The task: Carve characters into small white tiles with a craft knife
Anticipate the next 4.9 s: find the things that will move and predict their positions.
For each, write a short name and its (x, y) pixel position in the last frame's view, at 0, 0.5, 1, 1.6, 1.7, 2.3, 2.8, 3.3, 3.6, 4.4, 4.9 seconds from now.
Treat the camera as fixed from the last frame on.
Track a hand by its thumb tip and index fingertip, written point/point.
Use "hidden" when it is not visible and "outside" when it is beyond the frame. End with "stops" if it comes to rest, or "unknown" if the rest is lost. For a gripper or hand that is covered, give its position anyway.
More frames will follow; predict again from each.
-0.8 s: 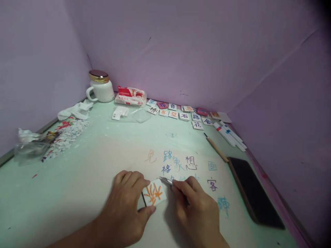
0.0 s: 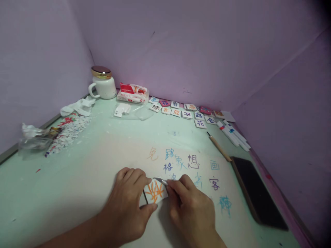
white tile with orange character: (155, 192) (155, 191) (154, 186) (150, 184) (150, 184) (151, 184) stops
silver craft knife: (165, 183) (179, 178) (177, 179) (174, 178) (173, 178) (169, 179) (167, 179) (175, 175) (167, 179) (175, 177) (174, 177)
left hand: (149, 198)/(153, 188) (147, 198)/(155, 183) (153, 195)/(155, 171) (142, 191)/(152, 170) (142, 191)/(151, 170) (147, 191)/(155, 172) (147, 191)/(155, 172) (147, 189)/(155, 173) (147, 189)/(155, 173) (149, 193)/(156, 172) (156, 194)/(155, 169)
right hand: (176, 187)/(168, 186) (184, 179)/(178, 177) (181, 181)/(175, 177) (179, 181)/(173, 176) (179, 182)/(173, 177) (175, 182)/(170, 179) (173, 181)/(168, 180) (179, 178)/(175, 176) (173, 181)/(168, 182) (178, 177)/(173, 177) (176, 177)/(172, 176)

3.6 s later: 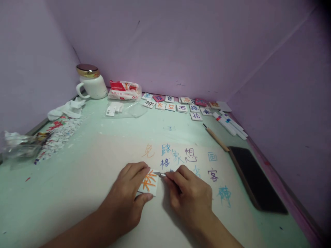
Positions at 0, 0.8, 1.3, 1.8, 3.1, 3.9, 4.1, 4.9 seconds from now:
silver craft knife: (164, 175) (173, 172) (172, 172) (174, 174) (170, 178) (171, 180) (170, 178) (174, 172)
left hand: (144, 188)/(152, 170) (146, 192)/(152, 170) (154, 192)/(151, 167) (146, 193)/(151, 170) (145, 192)/(154, 178) stops
right hand: (170, 177)/(166, 178) (175, 173)/(171, 172) (173, 172)/(170, 172) (175, 175)/(171, 176) (174, 181)/(172, 182) (174, 181)/(171, 181) (173, 180)/(171, 180) (176, 176)/(175, 176)

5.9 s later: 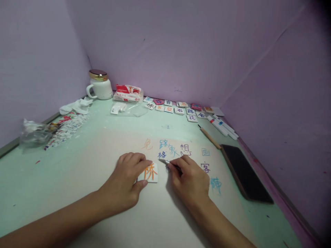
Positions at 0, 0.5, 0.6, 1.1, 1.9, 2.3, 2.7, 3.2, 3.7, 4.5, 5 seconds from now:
silver craft knife: (170, 163) (168, 164) (170, 163) (166, 167) (166, 168) (166, 167) (164, 166) (169, 164) (168, 168) (165, 171) (164, 170)
left hand: (144, 178)/(153, 168) (144, 179)/(153, 168) (143, 178)/(153, 167) (144, 178)/(153, 168) (144, 178)/(153, 167) (144, 178)/(153, 167) (145, 177)/(154, 166) (136, 172)/(152, 160) (142, 178)/(150, 158) (145, 177)/(152, 163) (145, 178)/(152, 166)
right hand: (172, 165)/(170, 167) (171, 165)/(170, 167) (172, 165)/(171, 167) (170, 167)/(168, 171) (170, 168)/(169, 171) (169, 167)/(168, 171) (169, 167)/(166, 170) (172, 165)/(169, 167) (171, 168)/(168, 169) (170, 171)/(166, 173) (169, 170)/(166, 173)

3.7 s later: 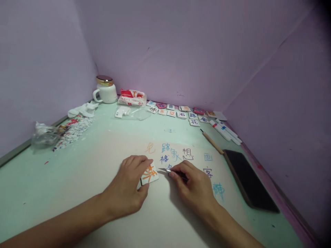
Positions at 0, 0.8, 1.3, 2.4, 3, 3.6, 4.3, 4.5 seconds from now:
silver craft knife: (171, 172) (167, 175) (166, 173) (165, 174) (165, 174) (173, 171) (194, 164) (186, 173)
left hand: (145, 181)/(153, 162) (148, 180)/(155, 166) (148, 181)/(154, 169) (148, 183)/(155, 169) (148, 183)/(155, 171) (148, 184)/(155, 170) (151, 182)/(153, 164) (149, 182)/(152, 169)
right hand: (173, 171)/(171, 172) (172, 175)/(168, 176) (171, 174)/(168, 177) (169, 174)/(166, 177) (169, 173)/(166, 177) (176, 172)/(172, 173) (182, 162)/(174, 161) (171, 167)/(169, 164)

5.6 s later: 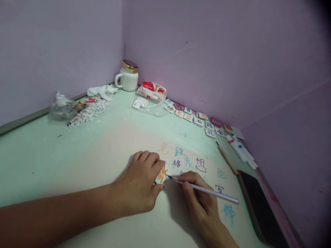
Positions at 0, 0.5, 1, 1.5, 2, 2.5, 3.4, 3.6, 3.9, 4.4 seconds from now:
silver craft knife: (203, 189) (206, 190) (218, 192) (218, 190) (217, 187) (207, 187) (209, 186) (213, 186) (203, 182) (187, 179)
left hand: (159, 184)/(164, 173) (159, 183)/(165, 171) (159, 183)/(164, 172) (158, 182)/(165, 162) (161, 175)/(166, 163) (153, 181)/(166, 163) (146, 176)/(166, 162) (141, 167)/(158, 154) (149, 177)/(165, 162) (157, 183)/(164, 168)
right hand: (185, 183)/(178, 183) (188, 184)/(180, 185) (196, 183)/(189, 180) (199, 175)/(195, 168) (200, 173)/(193, 168) (196, 174)/(189, 164) (203, 178)/(199, 160) (219, 177)/(202, 163) (201, 173)/(197, 168) (192, 183)/(184, 178)

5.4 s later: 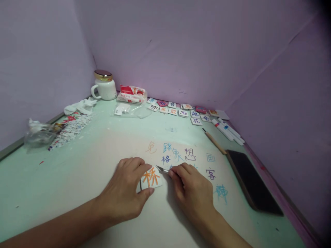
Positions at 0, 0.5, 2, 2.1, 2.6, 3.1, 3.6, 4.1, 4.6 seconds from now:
right hand: (173, 172)/(170, 176) (173, 176)/(171, 180) (177, 176)/(170, 172) (177, 178)/(168, 173) (176, 180)/(167, 176) (175, 178)/(167, 176) (175, 178)/(168, 176) (176, 180)/(167, 177) (178, 175)/(169, 173)

